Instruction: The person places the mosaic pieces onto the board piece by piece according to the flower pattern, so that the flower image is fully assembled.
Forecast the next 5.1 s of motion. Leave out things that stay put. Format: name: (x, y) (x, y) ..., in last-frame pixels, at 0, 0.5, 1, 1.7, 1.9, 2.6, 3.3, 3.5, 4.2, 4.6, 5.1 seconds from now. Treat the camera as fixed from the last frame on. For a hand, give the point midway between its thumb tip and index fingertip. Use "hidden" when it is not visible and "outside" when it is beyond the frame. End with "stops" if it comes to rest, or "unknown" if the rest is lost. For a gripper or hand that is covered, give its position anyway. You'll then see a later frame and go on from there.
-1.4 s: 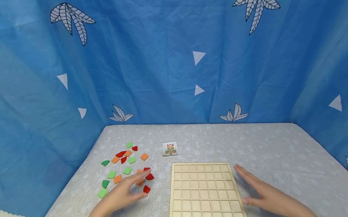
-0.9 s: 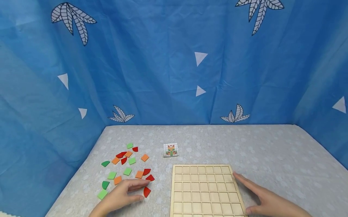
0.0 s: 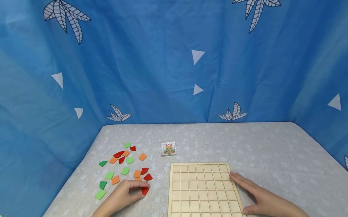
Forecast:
red quarter-circle mosaic piece: (145, 191) (145, 191) (143, 191) (142, 190) (143, 191) (143, 190) (152, 188) (155, 192) (171, 206) (181, 212) (184, 214)
left hand: (147, 194) (147, 194) (147, 194) (147, 193) (146, 193) (144, 195) (152, 190) (157, 194) (170, 208) (178, 212) (182, 216)

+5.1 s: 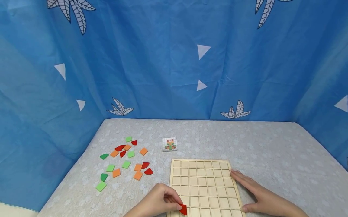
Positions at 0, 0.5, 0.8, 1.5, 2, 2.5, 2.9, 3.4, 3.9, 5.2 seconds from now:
red quarter-circle mosaic piece: (184, 210) (184, 210) (186, 211) (187, 213) (187, 212) (188, 212) (190, 211) (189, 209) (187, 206) (187, 178)
left hand: (182, 211) (183, 212) (184, 213) (186, 215) (187, 213) (187, 212) (188, 212) (188, 210) (188, 206) (188, 177)

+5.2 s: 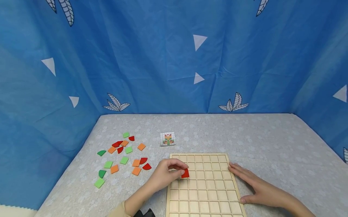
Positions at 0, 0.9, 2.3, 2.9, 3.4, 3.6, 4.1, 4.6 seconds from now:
red quarter-circle mosaic piece: (185, 174) (206, 161) (209, 164) stops
left hand: (186, 172) (206, 159) (209, 162) (209, 166) (210, 167) (209, 168) (209, 167) (188, 153)

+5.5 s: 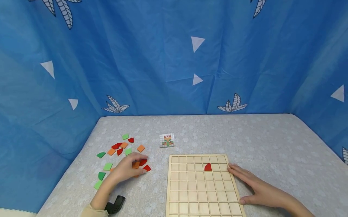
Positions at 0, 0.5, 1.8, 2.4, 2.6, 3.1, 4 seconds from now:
red quarter-circle mosaic piece: (147, 168) (147, 168) (146, 169) (146, 168) (145, 167) (147, 167) (152, 158)
left hand: (146, 166) (147, 171) (146, 171) (145, 171) (145, 170) (145, 169) (152, 158)

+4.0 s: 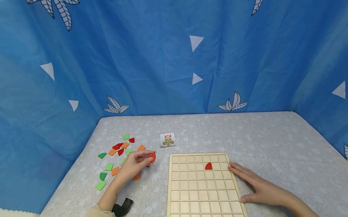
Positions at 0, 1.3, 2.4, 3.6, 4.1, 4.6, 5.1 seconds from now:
red quarter-circle mosaic piece: (153, 157) (189, 160) (191, 166) stops
left hand: (153, 158) (188, 159) (191, 165) (192, 169) (192, 168) (182, 159) (147, 149)

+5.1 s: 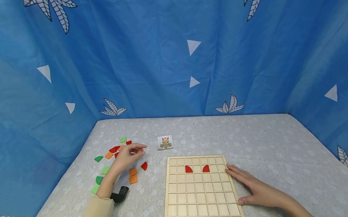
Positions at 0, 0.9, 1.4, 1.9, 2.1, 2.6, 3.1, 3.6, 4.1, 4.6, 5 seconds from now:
left hand: (144, 152) (122, 147) (113, 150) (111, 151) (112, 151) (113, 150) (112, 150) (112, 149) (111, 148) (111, 150) (113, 151)

